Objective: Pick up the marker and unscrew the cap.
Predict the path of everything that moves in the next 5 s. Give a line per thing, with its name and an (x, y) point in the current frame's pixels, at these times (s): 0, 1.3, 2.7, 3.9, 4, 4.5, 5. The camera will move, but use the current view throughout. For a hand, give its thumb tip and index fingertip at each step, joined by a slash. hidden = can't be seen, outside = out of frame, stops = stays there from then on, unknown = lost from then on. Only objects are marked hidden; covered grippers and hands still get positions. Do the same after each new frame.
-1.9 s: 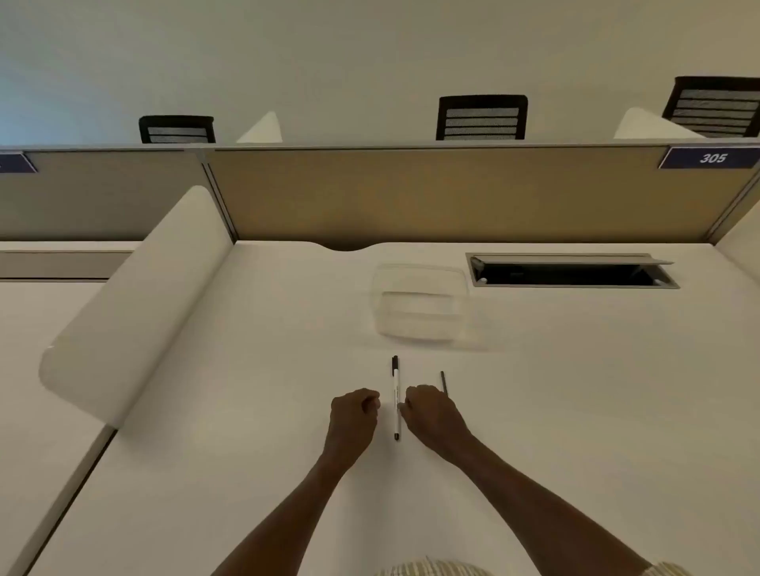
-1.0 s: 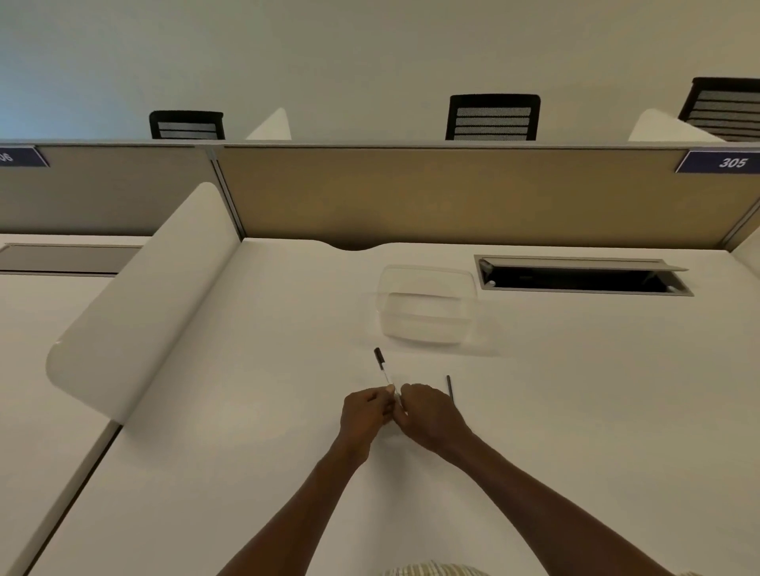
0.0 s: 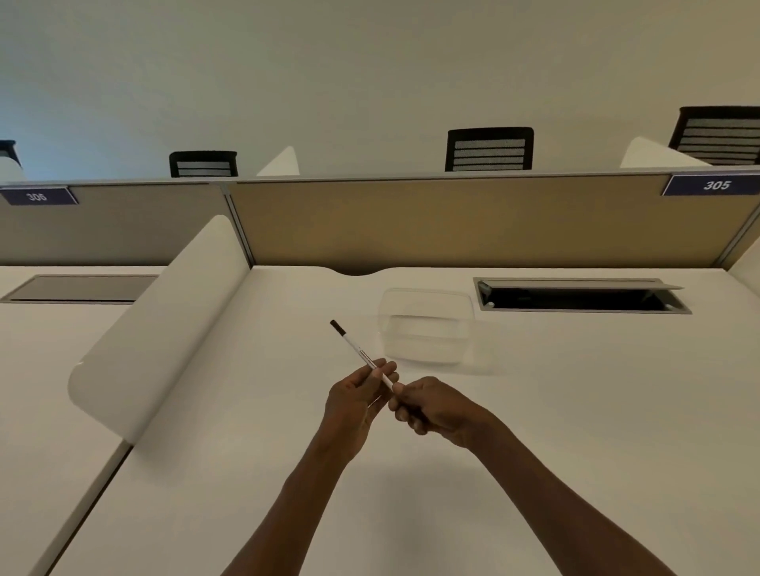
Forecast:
white marker with black cap: (365, 357) (350, 341) (337, 344) (337, 343) (335, 333) (325, 327) (325, 325)
left hand: (379, 372)/(386, 364) (357, 351)/(367, 341) (360, 344)/(365, 338) (357, 339)/(362, 332) (355, 337)/(361, 327) (352, 329)/(354, 321) (348, 328)/(351, 319)
right hand: (393, 384)/(389, 410) (378, 367)/(368, 389) (390, 358)/(387, 371) (390, 351)/(390, 361) (382, 343)/(381, 363) (383, 338)/(379, 354) (374, 326)/(365, 357)

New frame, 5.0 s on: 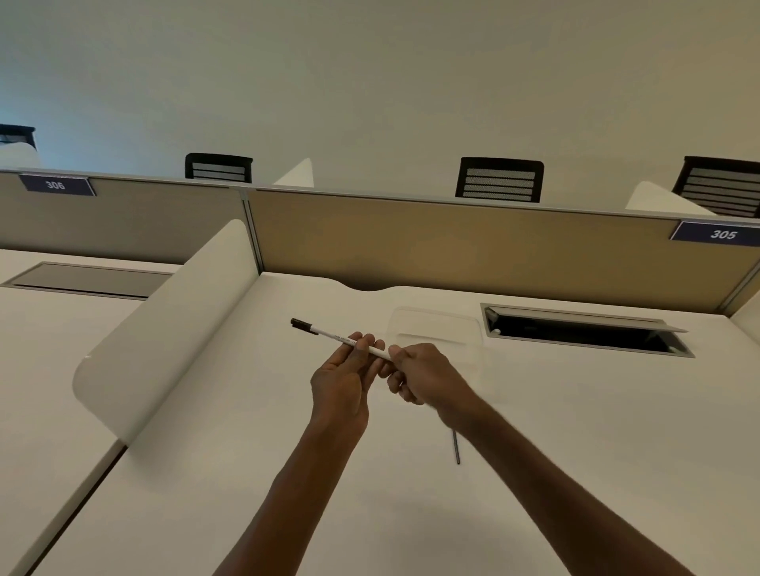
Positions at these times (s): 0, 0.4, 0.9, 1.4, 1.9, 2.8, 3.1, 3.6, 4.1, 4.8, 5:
white marker with black cap: (343, 340) (339, 339) (340, 340) (335, 341) (344, 350) (345, 339) (344, 341) (343, 341) (341, 352) (339, 363) (337, 366)
left hand: (367, 345)/(369, 336) (369, 343)/(366, 336) (366, 342)/(368, 338) (362, 345)/(362, 338) (366, 347)/(370, 346) (369, 345)/(372, 338) (369, 347)/(371, 340) (366, 344)/(371, 338) (362, 352)/(363, 344) (362, 361)/(366, 356) (358, 361)/(364, 359)
right hand: (393, 345)/(381, 376) (392, 352)/(384, 370) (386, 342)/(386, 370) (378, 344)/(375, 377) (384, 359)/(388, 371) (385, 347)/(379, 370) (383, 353)/(384, 378) (384, 350)/(386, 377) (402, 349)/(395, 377) (400, 361)/(397, 372) (396, 373)/(396, 365)

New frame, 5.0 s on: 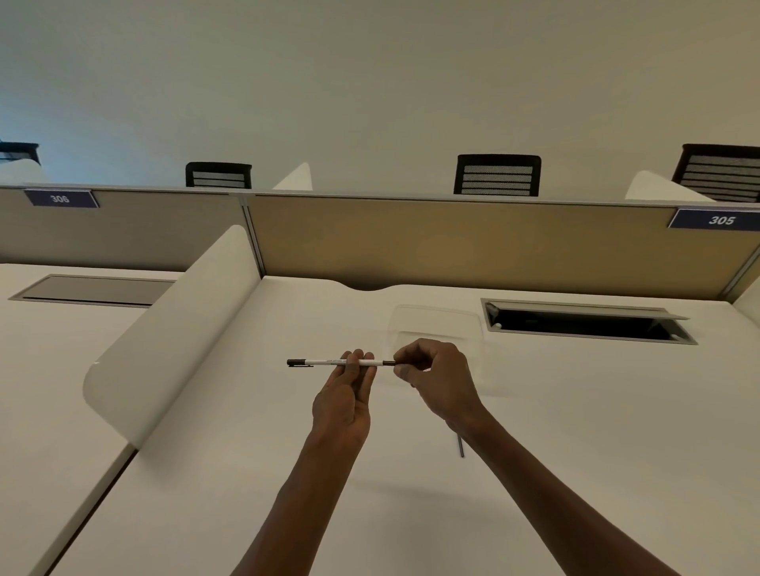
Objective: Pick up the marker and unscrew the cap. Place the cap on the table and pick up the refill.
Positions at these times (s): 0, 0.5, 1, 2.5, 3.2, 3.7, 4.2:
white marker with black cap: (337, 362) (338, 363) (336, 365) (338, 381) (343, 385) (344, 384) (364, 380)
short black end cap: (391, 363) (391, 363) (397, 363) (438, 404) (432, 426) stops
left hand: (358, 357)/(363, 355) (356, 358)/(364, 355) (356, 359)/(364, 357) (359, 376)/(364, 375) (362, 381)/(369, 382) (363, 379)/(370, 380) (377, 377)/(384, 380)
right hand: (395, 368)/(394, 359) (400, 357)/(397, 368) (396, 368)/(398, 355) (444, 418)/(441, 419) (434, 436)/(438, 440) (430, 433)/(441, 437) (436, 396)/(438, 413)

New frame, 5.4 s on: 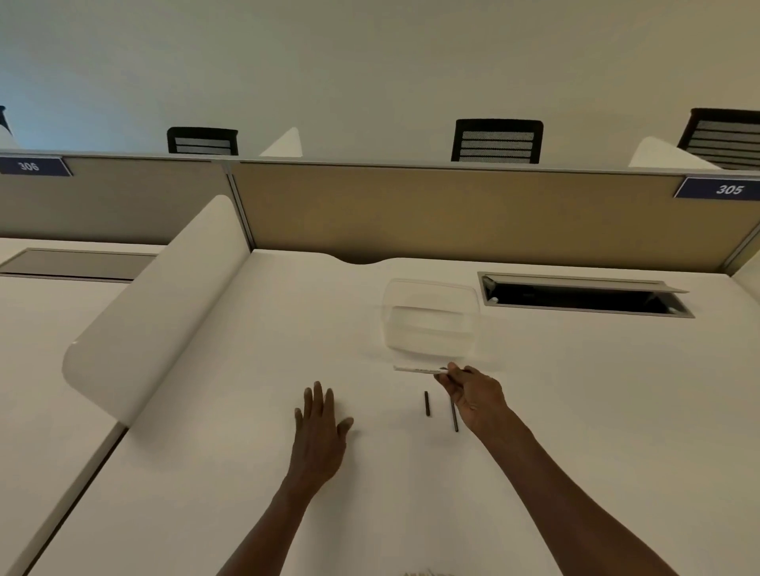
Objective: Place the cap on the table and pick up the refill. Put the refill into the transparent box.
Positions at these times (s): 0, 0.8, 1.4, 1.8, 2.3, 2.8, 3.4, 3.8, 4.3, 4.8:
white marker with black cap: (432, 372) (387, 390) (385, 388) (385, 389) (384, 389) (389, 385) (389, 365) (389, 351) (389, 352) (383, 359)
thin dark refill: hidden hidden hidden hidden hidden hidden (380, 396) (376, 387) (374, 378) (374, 378)
left hand: (348, 416)/(324, 390) (347, 423)/(320, 397) (343, 424)/(320, 397) (343, 424)/(320, 397) (343, 423)/(320, 397) (344, 425)/(321, 396) (344, 425)/(321, 398) (344, 425)/(320, 398) (347, 423)/(320, 396) (358, 386)/(345, 363)
right hand: (447, 368)/(457, 365) (386, 382)/(384, 363) (385, 381)/(382, 364) (385, 381)/(384, 364) (385, 381)/(383, 364) (390, 375)/(390, 355) (392, 350)/(394, 327) (391, 339)/(393, 318) (392, 342)/(394, 320) (383, 347)/(380, 326)

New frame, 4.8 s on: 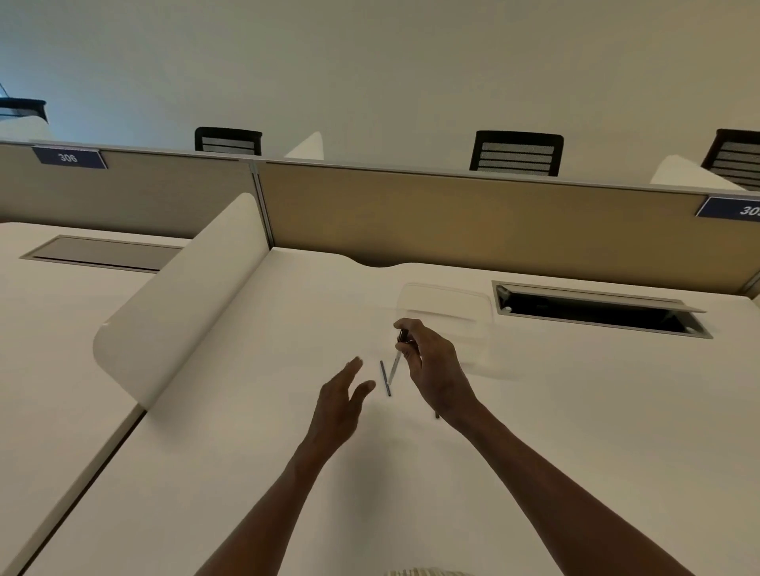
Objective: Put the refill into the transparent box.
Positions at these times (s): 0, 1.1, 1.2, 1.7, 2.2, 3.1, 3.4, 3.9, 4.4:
white marker with black cap: (398, 357) (346, 343) (341, 341) (340, 340) (356, 338) (376, 333) (383, 332) stops
thin dark refill: (385, 379) (385, 379) (385, 379) (385, 369) (386, 357) (435, 309) (434, 317) (435, 314) (442, 313)
left hand: (371, 383)/(359, 360) (349, 341)/(348, 335) (344, 340)/(343, 334) (343, 340)/(341, 334) (359, 338)/(357, 331) (379, 335)/(379, 328) (384, 332)/(384, 326) (385, 333)/(385, 325) (392, 333)/(390, 327)
right hand: (399, 346)/(396, 325) (402, 361)/(407, 371) (398, 365)/(403, 377) (391, 374)/(395, 378) (390, 368)/(400, 374) (450, 306)/(453, 311) (451, 312)/(451, 318) (444, 310)/(451, 314) (465, 308)/(469, 318)

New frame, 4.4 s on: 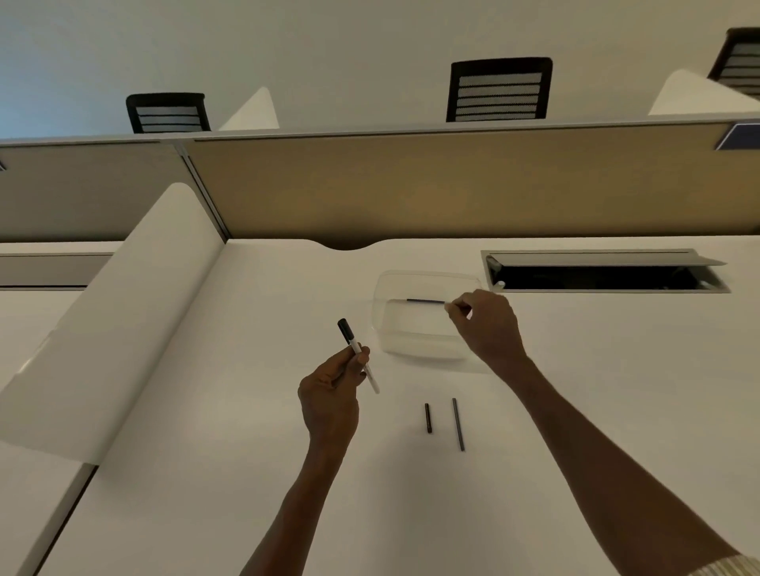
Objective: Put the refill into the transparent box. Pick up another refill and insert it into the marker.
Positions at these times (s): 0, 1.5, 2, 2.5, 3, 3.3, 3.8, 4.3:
white marker with black cap: (359, 355) (342, 393) (333, 392) (336, 393) (355, 399) (354, 404) (381, 401) (395, 401)
thin dark refill: (458, 424) (439, 403) (406, 417) (405, 423) hidden hidden hidden hidden
left hand: (362, 357)/(360, 347) (337, 388)/(343, 387) (328, 391)/(333, 389) (333, 391)/(338, 388) (352, 400)/(360, 395) (350, 400)/(358, 396) (392, 417)/(390, 385) (391, 405)/(397, 386)
right hand: (450, 307)/(456, 317) (449, 415)/(453, 424) (419, 424)/(419, 431) (416, 431)/(414, 435) (401, 422)/(406, 411) (404, 418)/(403, 414) (404, 402)/(404, 401) (388, 407)/(396, 353)

